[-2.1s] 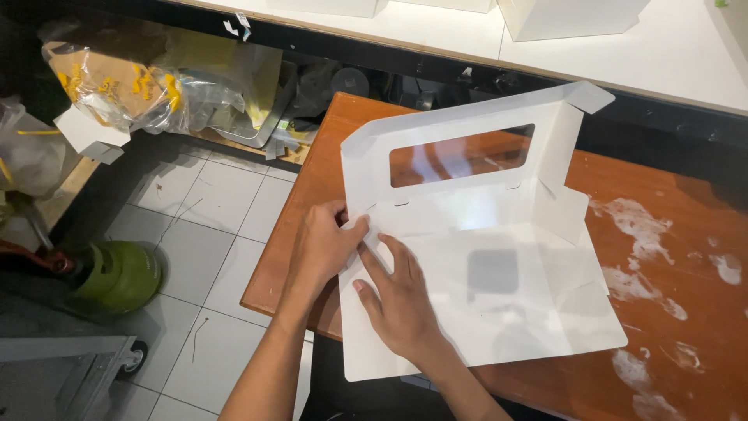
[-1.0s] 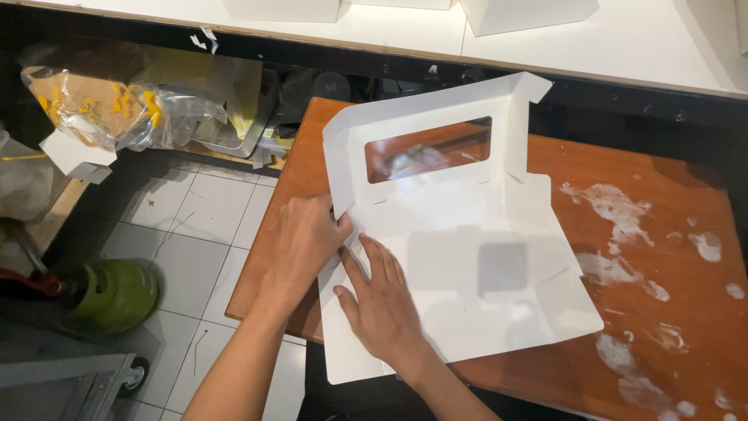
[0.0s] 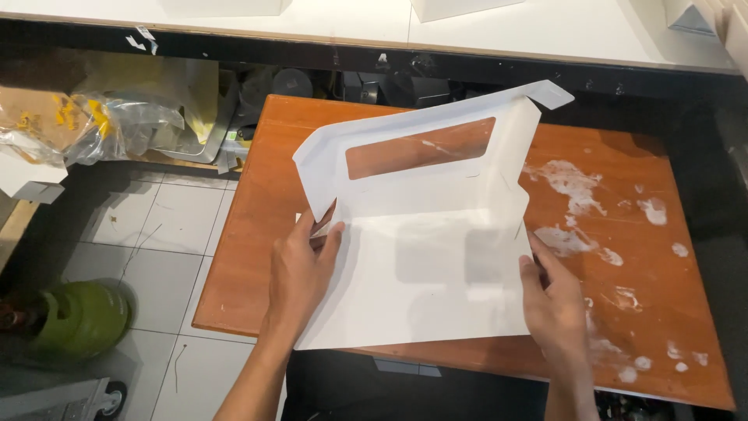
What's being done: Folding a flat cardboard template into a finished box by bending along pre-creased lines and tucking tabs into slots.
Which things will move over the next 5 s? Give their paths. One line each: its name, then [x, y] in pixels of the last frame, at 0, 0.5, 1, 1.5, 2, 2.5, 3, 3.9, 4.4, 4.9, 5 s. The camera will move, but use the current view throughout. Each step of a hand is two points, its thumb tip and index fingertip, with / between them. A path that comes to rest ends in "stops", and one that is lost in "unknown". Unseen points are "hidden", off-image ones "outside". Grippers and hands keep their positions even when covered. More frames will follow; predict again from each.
white cardboard box template with window: [421, 222] [399, 215] [395, 220] [398, 227] [390, 239] [390, 238] [391, 233] [393, 244] [390, 245] [384, 239] [385, 235]
left hand: [338, 228]/[332, 225] [430, 273]/[413, 238] [510, 180]/[500, 188] [472, 236]/[464, 224] [480, 257]/[481, 249] [476, 251]/[474, 248] [468, 242]/[463, 237] [461, 255]/[455, 254] [470, 256]/[470, 249] [466, 244]/[463, 245] [465, 239]/[463, 241]
right hand: [527, 257]/[526, 232] [520, 273]/[514, 245] [524, 274]/[520, 246] [522, 266]/[511, 245] [506, 251]/[498, 251] [508, 255]/[495, 252] [507, 264]/[500, 261] [482, 254]/[483, 239] [480, 252]/[476, 231] [473, 247]/[471, 238] [474, 240]/[470, 231]

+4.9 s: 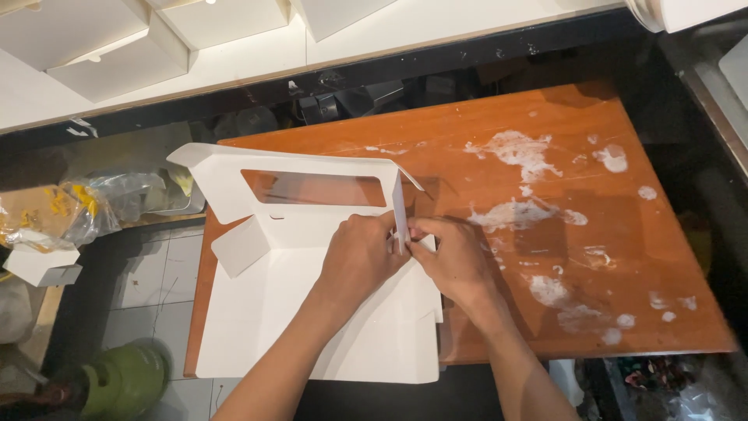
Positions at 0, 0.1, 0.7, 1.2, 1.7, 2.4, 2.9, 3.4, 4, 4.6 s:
left hand: [400, 243]/[398, 245] [398, 238]/[397, 241] [389, 240]/[390, 238] [383, 244]/[385, 237] [395, 239]/[392, 234] [391, 245]/[388, 235] [394, 254]/[387, 233] [397, 253]/[391, 234] [398, 252]/[391, 224] [398, 256]/[386, 229]

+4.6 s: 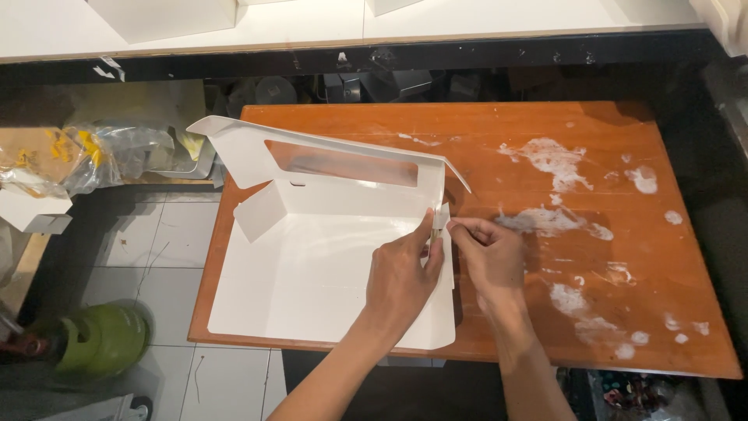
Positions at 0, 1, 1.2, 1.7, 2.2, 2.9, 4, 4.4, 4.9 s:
left hand: [437, 245]/[426, 217] [436, 242]/[429, 215] [435, 240]/[428, 217] [444, 246]/[431, 217] [436, 244]/[429, 213] [424, 221]/[431, 217] [433, 206]/[440, 213] stops
right hand: [446, 227]/[447, 219] [439, 220]/[447, 207] [441, 217]/[446, 211] [442, 217]/[442, 207] [442, 217]/[443, 207] [441, 220]/[448, 213] [445, 219]/[449, 215] [449, 219]/[454, 217] [455, 214]/[463, 213]

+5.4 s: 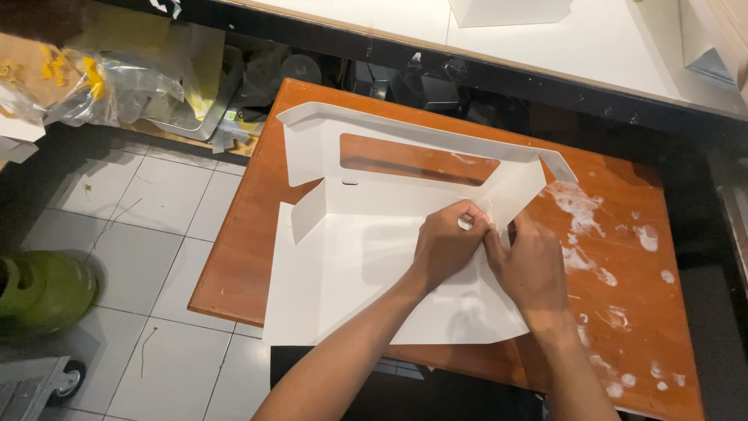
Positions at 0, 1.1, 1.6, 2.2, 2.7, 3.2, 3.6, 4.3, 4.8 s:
white cardboard box template with window: [400, 227] [398, 229] [399, 231] [409, 237] [416, 226] stops
left hand: [482, 221]/[483, 228] [481, 224]/[485, 228] [483, 226]/[487, 229] [489, 227]/[492, 230] [489, 228]/[493, 231] [491, 229]/[494, 236] [491, 227]/[491, 233] [494, 228]/[499, 235] [495, 226]/[498, 232]
right hand: [489, 230]/[502, 240] [498, 222]/[506, 240] [499, 234]/[509, 242] [504, 224]/[518, 231] [512, 221]/[516, 250] [511, 233]/[519, 258] [508, 219]/[521, 252] [508, 240]/[518, 251] [507, 228]/[514, 249]

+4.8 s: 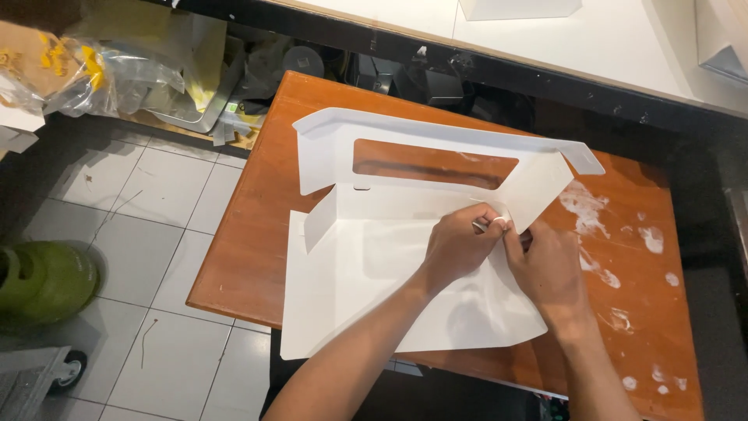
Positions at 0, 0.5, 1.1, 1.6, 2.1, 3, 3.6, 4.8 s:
white cardboard box template with window: [417, 230] [417, 229] [420, 239] [424, 233] [425, 232] [425, 238] [427, 236] [488, 235]
left hand: [499, 227]/[502, 232] [498, 226]/[500, 234] [497, 228]/[502, 235] [498, 232]/[504, 239] [504, 231]/[509, 239] [504, 231]/[508, 237] [497, 229]/[500, 236] [346, 227]/[357, 251]
right hand: [510, 228]/[518, 250] [512, 228]/[524, 256] [512, 222]/[531, 254] [517, 226]/[533, 263] [516, 231]/[534, 266] [514, 224]/[532, 262] [523, 234]/[531, 263] [576, 253]/[594, 245]

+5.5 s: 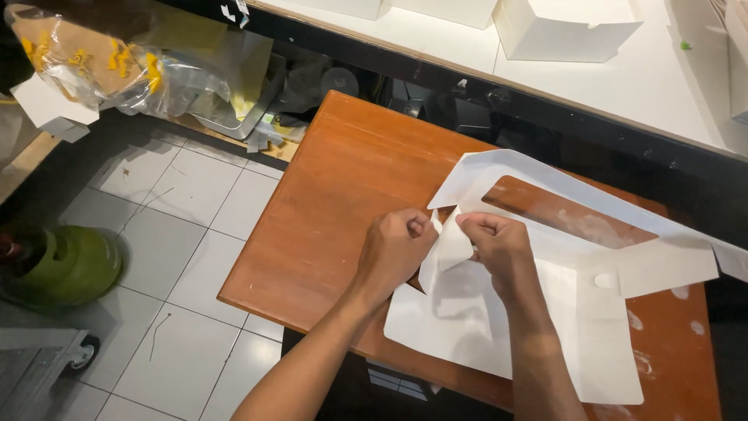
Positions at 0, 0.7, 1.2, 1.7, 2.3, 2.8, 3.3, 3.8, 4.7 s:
white cardboard box template with window: [532, 271] [517, 260] [513, 268] [516, 274] [516, 274] [515, 275] [519, 275] [525, 274] [526, 271]
left hand: [431, 234]/[429, 240] [451, 232]/[435, 222] [428, 224]/[426, 218] [439, 226]/[437, 215] [441, 225]/[435, 216] [437, 220]/[432, 218] [440, 221]/[433, 220] [443, 218]/[435, 222] [447, 218]/[431, 223]
right hand: [460, 226]/[453, 225] [468, 228]/[457, 233] [460, 226]/[452, 229] [455, 222]/[446, 230] [455, 222]/[450, 232] [453, 220]/[451, 227] [460, 225]/[449, 223] [450, 243]/[451, 233] [457, 225]/[449, 220]

